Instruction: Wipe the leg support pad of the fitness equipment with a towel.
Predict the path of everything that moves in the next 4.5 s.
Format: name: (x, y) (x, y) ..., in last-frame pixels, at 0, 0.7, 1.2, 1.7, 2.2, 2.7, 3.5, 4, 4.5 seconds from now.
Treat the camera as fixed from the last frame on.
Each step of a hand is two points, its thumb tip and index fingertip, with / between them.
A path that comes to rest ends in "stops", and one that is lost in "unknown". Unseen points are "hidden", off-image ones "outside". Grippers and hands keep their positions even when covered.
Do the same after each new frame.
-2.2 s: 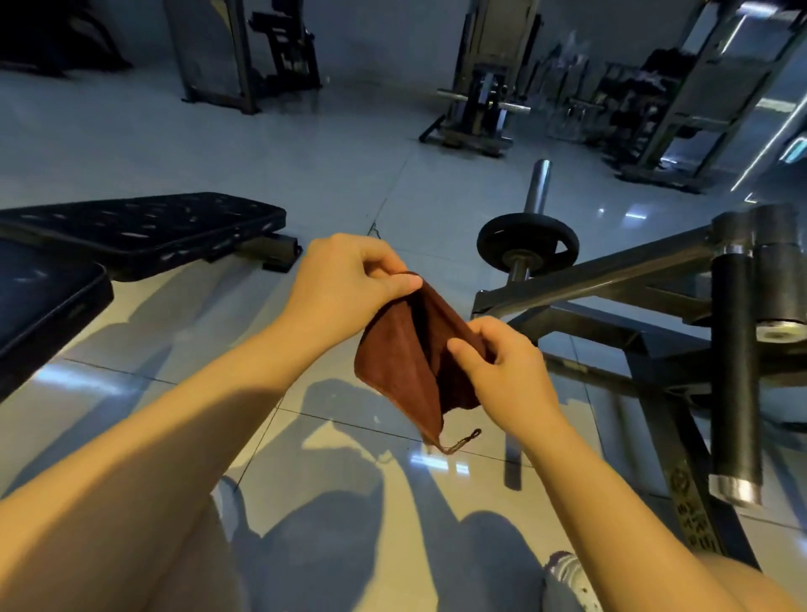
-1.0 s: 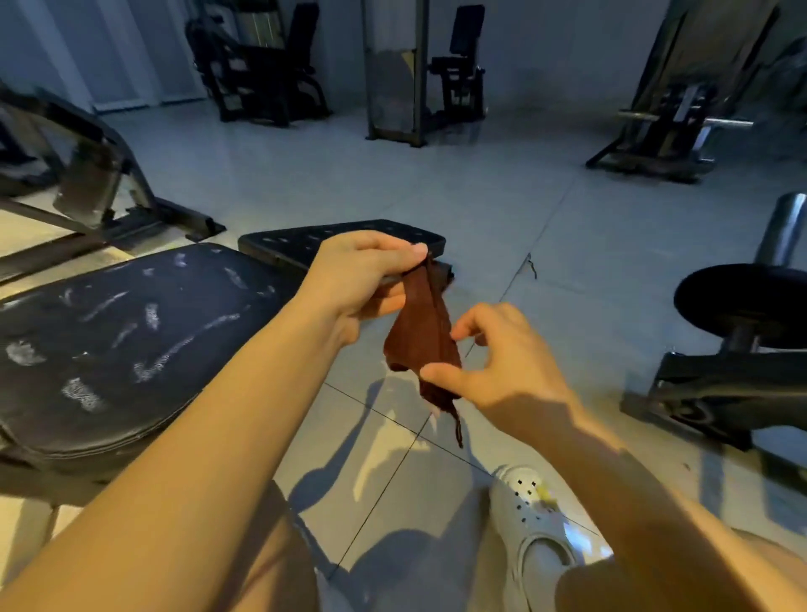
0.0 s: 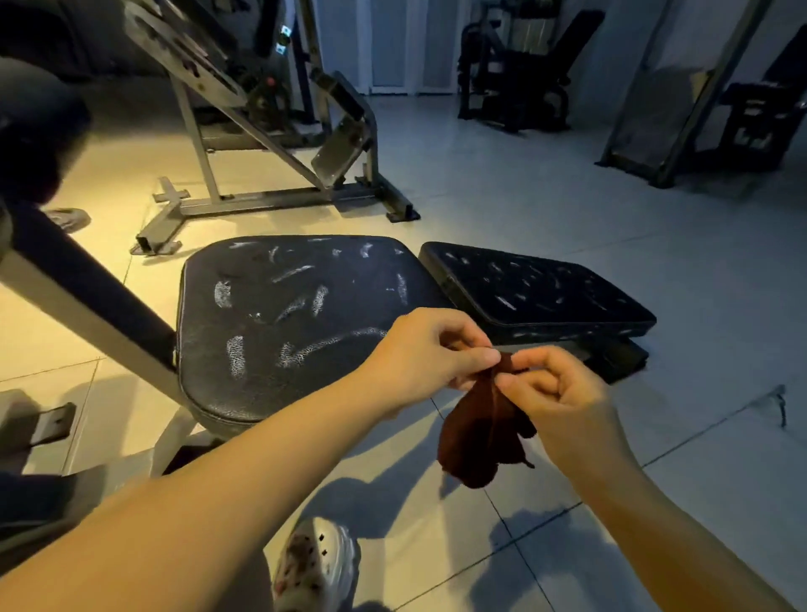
brown towel: (483, 423) (331, 422) (383, 373) (340, 454) (371, 411) (430, 407) (399, 436) (391, 405) (394, 372)
left hand: (492, 357)/(485, 357) (360, 318)/(353, 320) (393, 274)/(380, 281) (358, 309)/(349, 323) (319, 345)/(316, 345) (326, 353)/(338, 358) (352, 316)/(361, 313) (361, 291)/(360, 288) (355, 276)/(363, 268)
right hand: (496, 375)/(502, 366) (360, 346)/(364, 349) (374, 307)/(375, 312) (370, 354)/(363, 362) (416, 362)/(406, 357) (470, 317)/(458, 329) (409, 406)/(403, 406) (411, 382)/(408, 379) (411, 337)/(397, 344)

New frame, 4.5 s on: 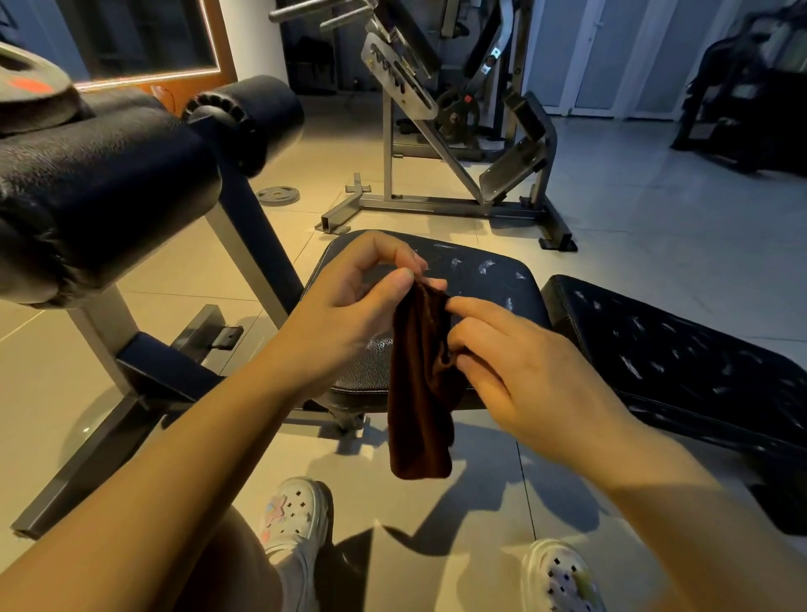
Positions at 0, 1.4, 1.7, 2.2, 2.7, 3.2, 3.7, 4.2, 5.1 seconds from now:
brown towel: (422, 379) (411, 409) (405, 408) (429, 417) (391, 419) (331, 318) (339, 367) (348, 369) (329, 378)
left hand: (408, 275)/(421, 271) (367, 329)/(377, 315) (379, 333)/(367, 317) (391, 342)/(379, 340) (364, 421)/(360, 411) (374, 362)/(379, 339) (333, 313)/(326, 306) (352, 320)/(344, 308) (295, 335)/(302, 321)
right hand: (455, 353)/(443, 355) (497, 340)/(484, 337) (498, 349)/(488, 350) (517, 339)/(484, 324) (442, 326)/(426, 334) (322, 278)/(300, 256) (376, 339)/(374, 320) (393, 356)/(394, 358) (338, 354)/(359, 321)

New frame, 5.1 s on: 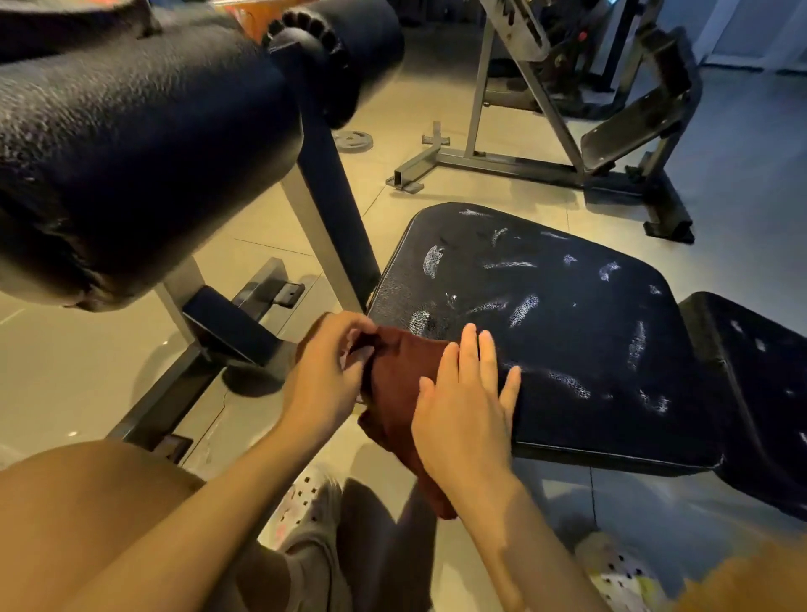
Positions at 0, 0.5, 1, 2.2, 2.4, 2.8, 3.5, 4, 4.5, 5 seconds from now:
brown towel: (406, 404) (405, 384) (423, 375) (428, 378) (433, 388) (431, 369) (429, 378) (423, 372) (434, 385) (465, 385)
left hand: (370, 342)/(381, 330) (352, 310)/(369, 299) (367, 326)/(370, 304) (386, 297)/(378, 271) (384, 304)/(384, 274) (385, 297)/(380, 278) (378, 307)/(370, 283) (369, 303)/(364, 273) (368, 290)/(370, 275) (386, 282)/(395, 260)
right hand: (419, 375)/(447, 332) (375, 357)/(387, 327) (400, 367)/(402, 325) (394, 336)/(399, 293) (407, 392)/(411, 358) (391, 324)/(398, 285) (386, 369)/(398, 323) (385, 306)/(402, 270) (385, 383)/(387, 353) (458, 352)/(490, 336)

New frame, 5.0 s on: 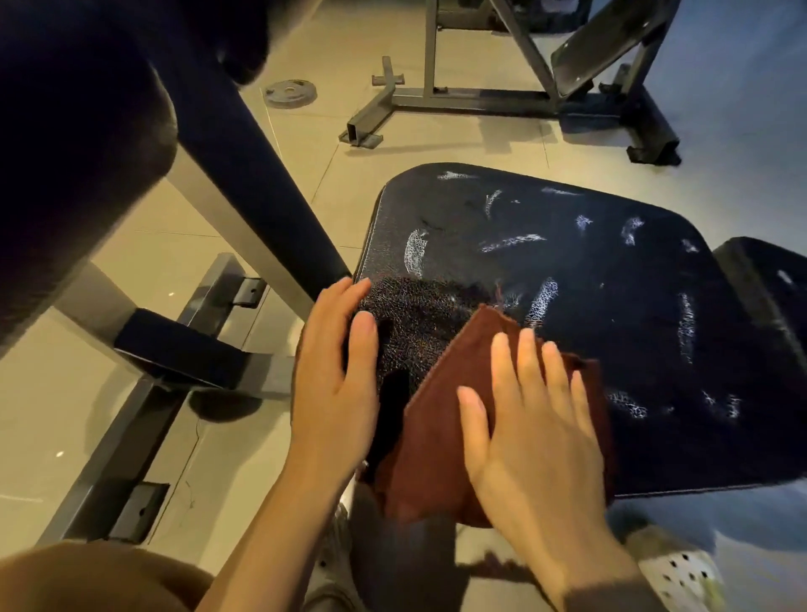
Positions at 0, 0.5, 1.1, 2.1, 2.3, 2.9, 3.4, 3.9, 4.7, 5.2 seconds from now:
brown towel: (485, 423) (444, 458) (412, 495) (371, 486) (401, 508) (388, 511) (379, 514) (364, 537) (331, 499) (509, 557)
left hand: (361, 314)/(368, 273) (391, 331)/(404, 295) (331, 421)/(373, 379) (428, 425)/(482, 393) (418, 401)/(475, 365) unknown
right hand: (472, 385)/(505, 345) (365, 425)/(403, 375) (405, 429)/(474, 389) (348, 446)/(418, 485) (390, 487)/(468, 510) unknown

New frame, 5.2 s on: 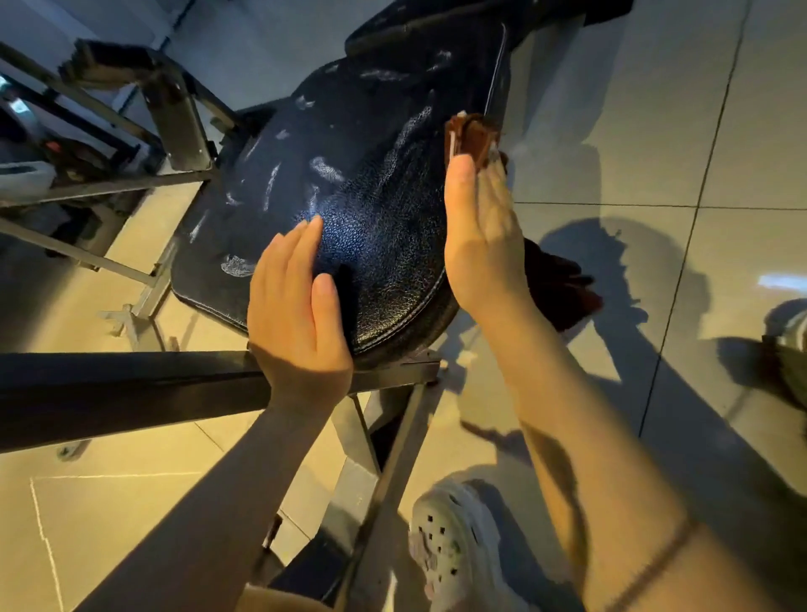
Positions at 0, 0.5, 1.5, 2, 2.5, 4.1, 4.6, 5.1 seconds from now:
brown towel: (511, 227) (457, 297) (467, 309) (476, 311) (481, 311) (518, 197) (509, 190) (515, 141)
right hand: (461, 159)/(450, 140) (461, 294)/(449, 245) (435, 324)/(447, 256) unknown

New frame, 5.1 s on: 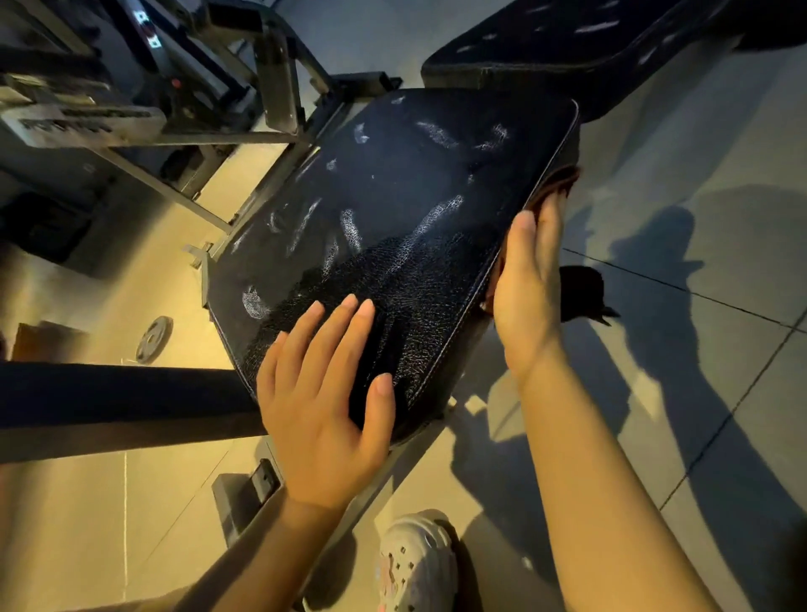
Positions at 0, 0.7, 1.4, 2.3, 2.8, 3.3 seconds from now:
brown towel: (549, 252) (561, 250) (567, 238) (549, 280) (595, 172) (565, 277)
right hand: (524, 214)/(552, 186) (518, 224)/(546, 195) (518, 190)/(564, 172) (480, 243)/(527, 193) (554, 136)/(588, 109) (531, 192)/(559, 165)

